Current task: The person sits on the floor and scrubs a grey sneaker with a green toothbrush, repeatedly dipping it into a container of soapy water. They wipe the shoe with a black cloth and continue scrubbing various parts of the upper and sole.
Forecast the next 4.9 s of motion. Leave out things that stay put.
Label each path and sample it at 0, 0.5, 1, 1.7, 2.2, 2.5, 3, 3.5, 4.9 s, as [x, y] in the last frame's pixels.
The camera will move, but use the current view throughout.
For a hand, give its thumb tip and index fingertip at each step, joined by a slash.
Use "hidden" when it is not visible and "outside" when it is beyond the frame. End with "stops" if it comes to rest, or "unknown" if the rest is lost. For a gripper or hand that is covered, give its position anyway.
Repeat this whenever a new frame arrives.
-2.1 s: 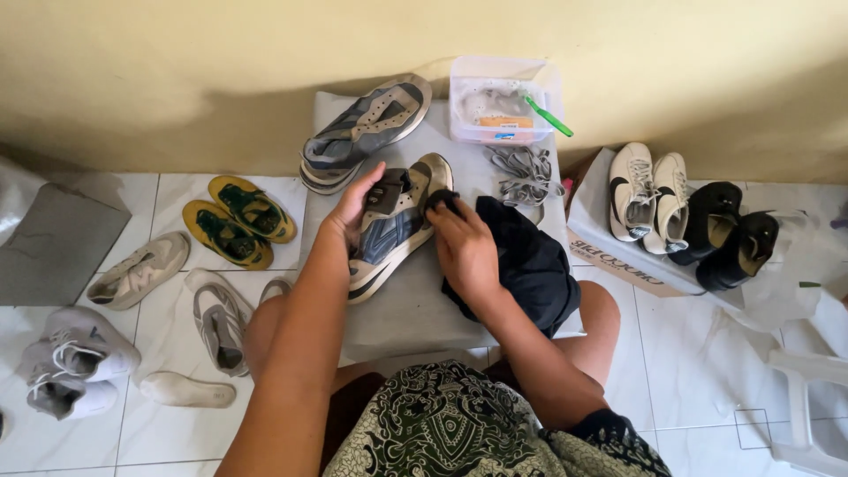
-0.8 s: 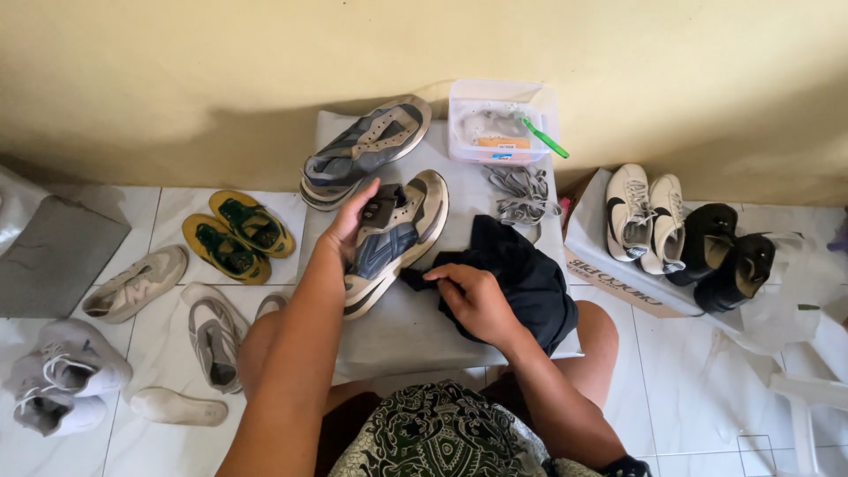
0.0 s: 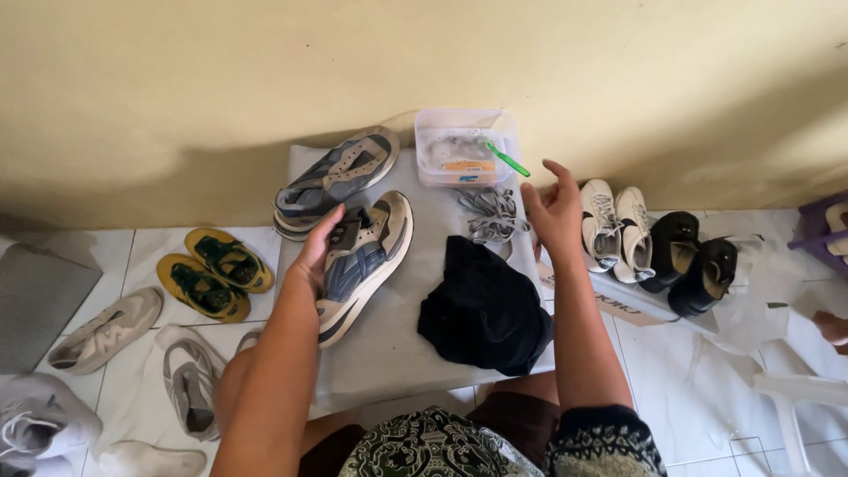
grey and blue sneaker: [364, 262] [363, 262] [366, 256] [372, 262] [365, 254] [356, 233] [359, 233] [367, 237] [363, 250]
green toothbrush: [506, 159] [503, 153] [503, 152] [502, 140] [458, 182] [421, 218] [388, 240] [403, 222] [414, 213]
left hand: [339, 207]/[353, 214] [340, 205]/[353, 212] [350, 198]/[365, 211] [370, 296]/[360, 233] [360, 283]/[376, 248] [352, 246]/[351, 215] [346, 234]/[349, 214] [353, 242]/[338, 226] [370, 273]/[378, 228]
right hand: [525, 188]/[544, 165] [525, 168]/[517, 162] [535, 182]/[524, 172] [523, 186]/[516, 165] [468, 216]/[462, 238] [446, 239]/[449, 253] [426, 253]/[417, 243] [440, 241]/[424, 228] [450, 237]/[437, 222]

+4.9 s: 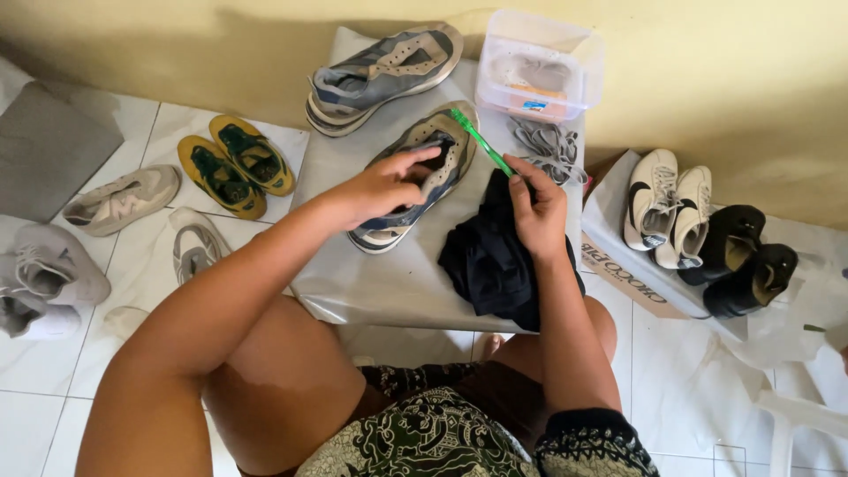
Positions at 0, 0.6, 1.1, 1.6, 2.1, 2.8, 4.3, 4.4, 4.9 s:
green toothbrush: [485, 144] [459, 183] [465, 177] [457, 182] [468, 180] [469, 177] [478, 174] [470, 180] [465, 183]
left hand: [422, 202]/[438, 153] [391, 138]/[427, 119] [378, 117]/[428, 125] [368, 111]/[434, 128] [364, 110]/[434, 127] [365, 112]/[432, 127] [405, 145]/[430, 129] [408, 174]/[428, 129] [413, 181]/[426, 128]
right hand: [517, 182]/[507, 162] [486, 202]/[481, 188] [492, 194]/[484, 182] [486, 200]/[479, 183] [498, 199]/[492, 183] [499, 197]/[494, 183] [506, 191]/[500, 180] [500, 196]/[493, 185] [494, 198]/[486, 186]

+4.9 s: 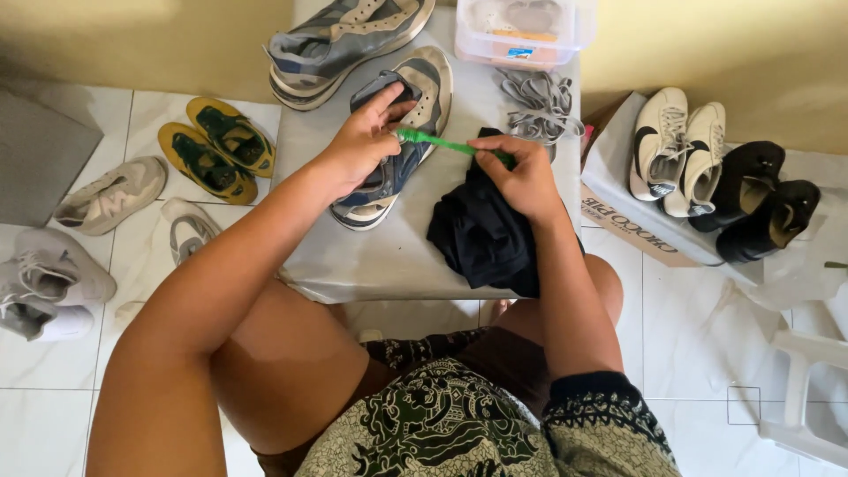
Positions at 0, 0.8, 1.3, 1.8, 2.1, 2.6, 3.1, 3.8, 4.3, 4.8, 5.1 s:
green toothbrush: [449, 144] [469, 120] [486, 96] [562, 19] [562, 17] [585, 35] [493, 81] [453, 134] [461, 128] [470, 117] [470, 117]
right hand: [482, 158]/[472, 146] [496, 143]/[490, 130] [512, 136]/[505, 112] [583, 29]/[573, 21] [593, 29]/[580, 19] [609, 83]/[600, 57] [526, 115]/[520, 102] [482, 149]/[480, 137] [488, 143]/[486, 134] [497, 137]/[495, 128] [497, 136]/[496, 126]

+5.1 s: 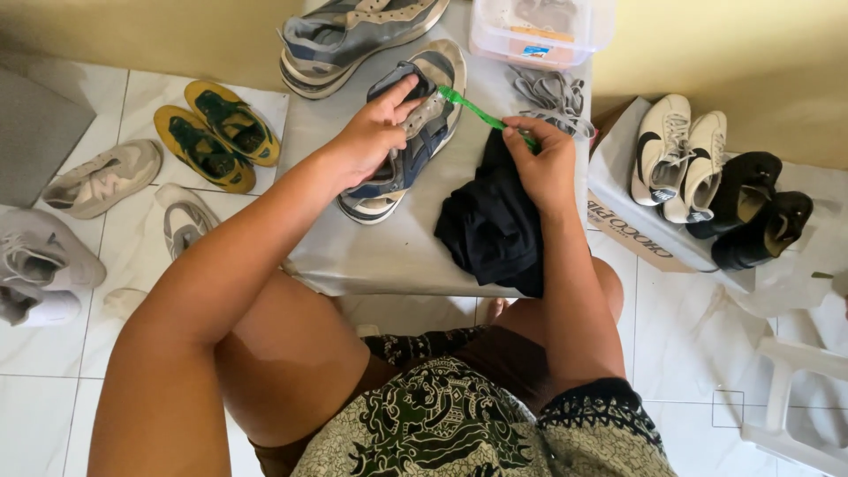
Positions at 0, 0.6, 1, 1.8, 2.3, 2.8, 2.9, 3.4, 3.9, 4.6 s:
green toothbrush: [481, 114] [469, 131] [481, 114] [482, 125] [483, 125] [463, 135] [458, 137] [441, 160] [470, 124] [482, 116]
left hand: [396, 146]/[420, 80] [397, 147]/[420, 82] [397, 145]/[421, 81] [396, 146]/[419, 84] [396, 139]/[419, 82] [364, 70]/[422, 82] [358, 68]/[422, 81] [343, 65]/[423, 79] [340, 66]/[422, 79] [327, 62]/[415, 74]
right hand: [508, 135]/[507, 125] [500, 143]/[497, 135] [508, 134]/[507, 125] [508, 142]/[507, 134] [509, 145]/[508, 135] [491, 153]/[490, 142] [489, 153]/[485, 143] [475, 172]/[467, 162] [498, 143]/[496, 135] [509, 139]/[503, 129]

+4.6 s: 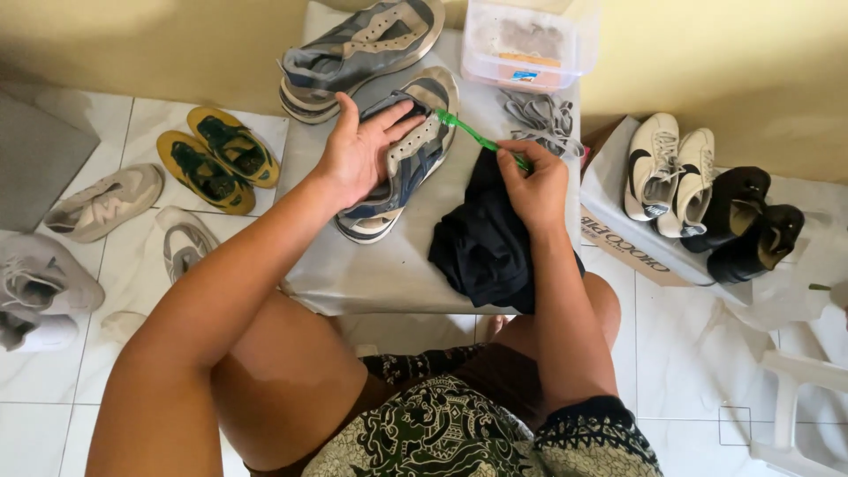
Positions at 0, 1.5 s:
green toothbrush: [478, 138] [452, 192]
left hand: [329, 92]/[412, 100] [355, 100]/[426, 106]
right hand: [505, 158]/[498, 150] [482, 197]/[475, 187]

